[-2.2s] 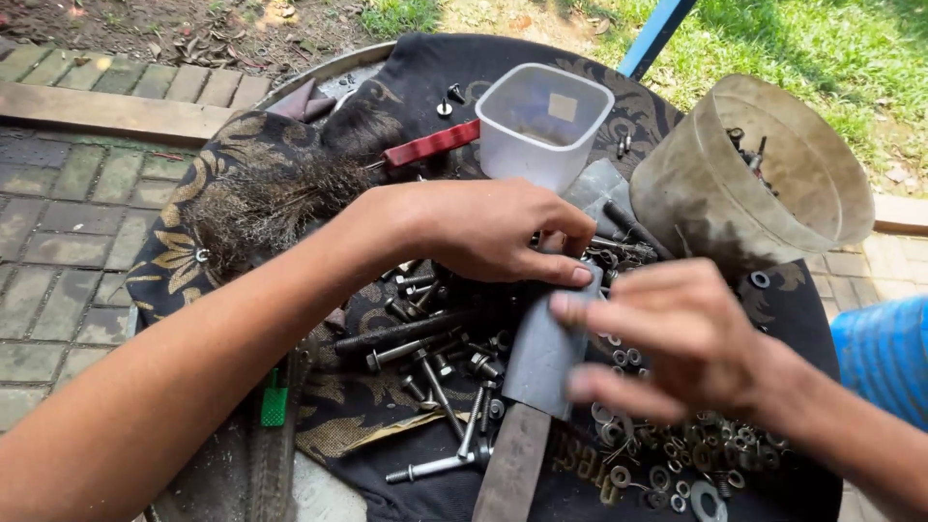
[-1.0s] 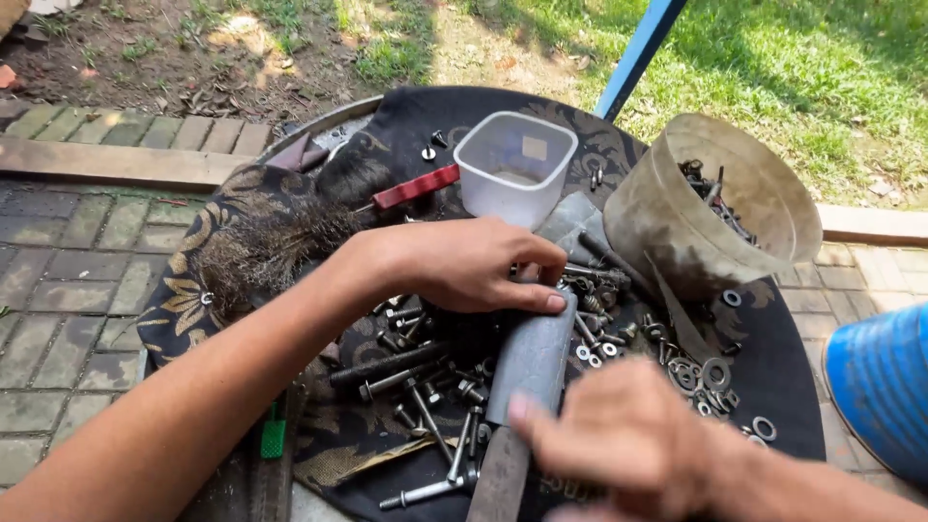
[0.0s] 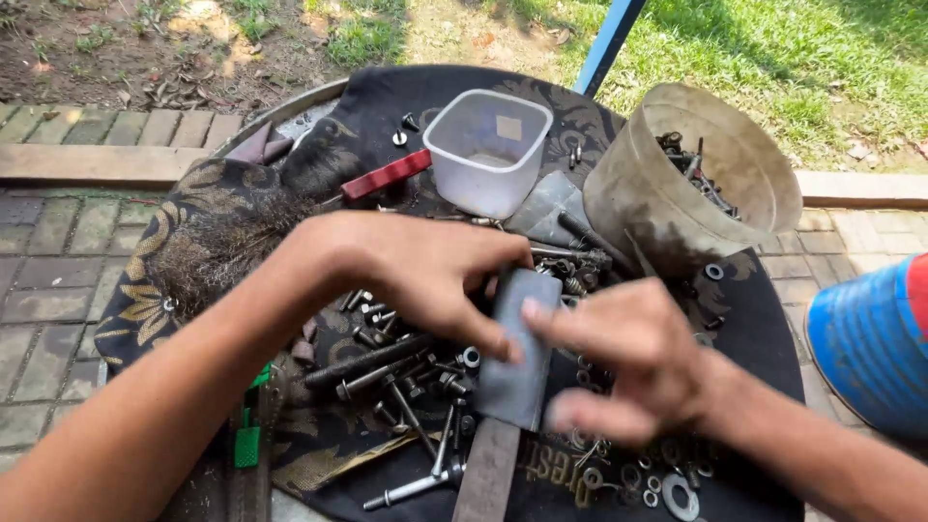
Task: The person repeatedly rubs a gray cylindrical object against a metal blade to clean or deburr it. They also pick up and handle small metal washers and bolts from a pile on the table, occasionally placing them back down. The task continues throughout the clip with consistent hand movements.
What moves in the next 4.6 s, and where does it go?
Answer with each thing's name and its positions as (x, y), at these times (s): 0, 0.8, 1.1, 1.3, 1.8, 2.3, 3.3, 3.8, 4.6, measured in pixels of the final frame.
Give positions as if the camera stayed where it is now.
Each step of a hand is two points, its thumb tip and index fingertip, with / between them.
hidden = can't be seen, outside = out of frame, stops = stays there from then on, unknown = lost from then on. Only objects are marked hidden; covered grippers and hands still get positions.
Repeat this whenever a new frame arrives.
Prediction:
small metal washer: hidden hidden hidden hidden hidden (521, 387) (522, 365) (544, 343) (520, 374)
left hand: (512, 358)/(510, 303) (507, 401)/(505, 296) stops
right hand: (552, 416)/(524, 314) (533, 457)/(516, 333) (536, 400)/(526, 298) (528, 470)/(503, 341) (535, 434)/(529, 342) (521, 395)/(514, 367) (534, 374)/(517, 351) (544, 352)/(531, 334) (527, 384)/(513, 364)

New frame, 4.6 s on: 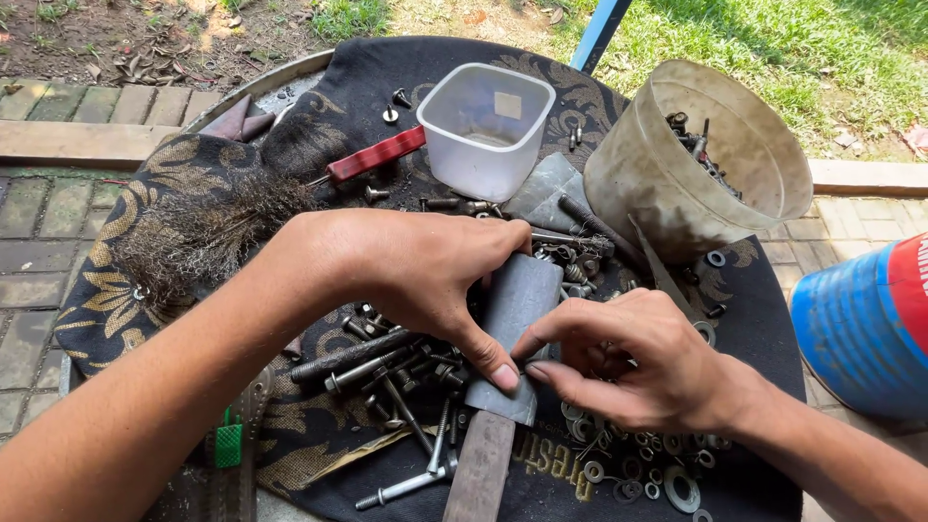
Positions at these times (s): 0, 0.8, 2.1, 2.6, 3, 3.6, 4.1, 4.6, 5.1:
small metal washer: (523, 365) hidden hidden hidden hidden (604, 222) hidden hidden hidden
small metal washer: hidden hidden hidden hidden hidden hidden hidden (538, 241) (541, 288)
right hand: (531, 375)/(516, 355) (560, 357)/(521, 337) (567, 314)/(523, 284) (575, 312)/(526, 263) (572, 344)/(521, 315) (611, 229)/(601, 215) (542, 238)/(549, 234) (547, 245)/(575, 250) (541, 295)/(558, 287)

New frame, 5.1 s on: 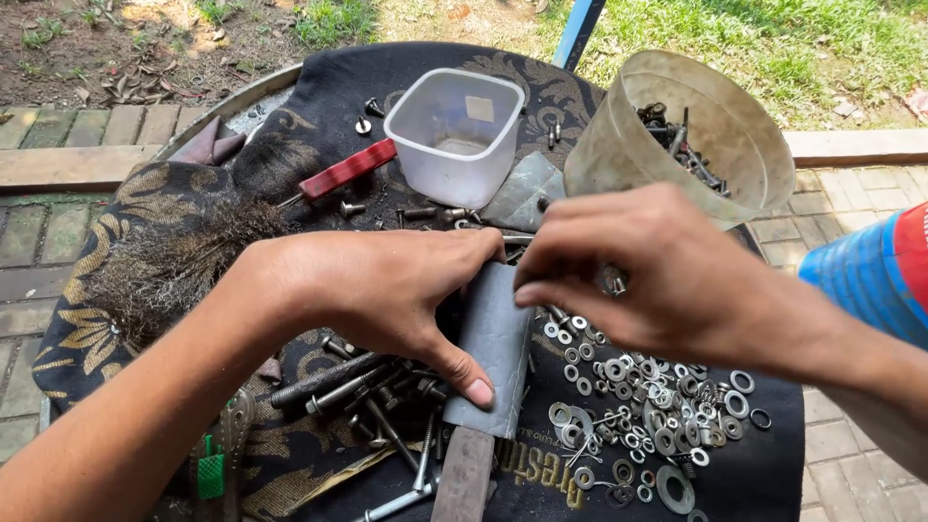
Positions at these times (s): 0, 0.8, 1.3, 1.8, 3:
small metal washer: (518, 296) (509, 362) hidden hidden (506, 281)
right hand: (518, 303)/(534, 294) (557, 387)/(507, 347) (542, 369)/(510, 352) (559, 357)/(501, 326) (562, 314)/(505, 282)

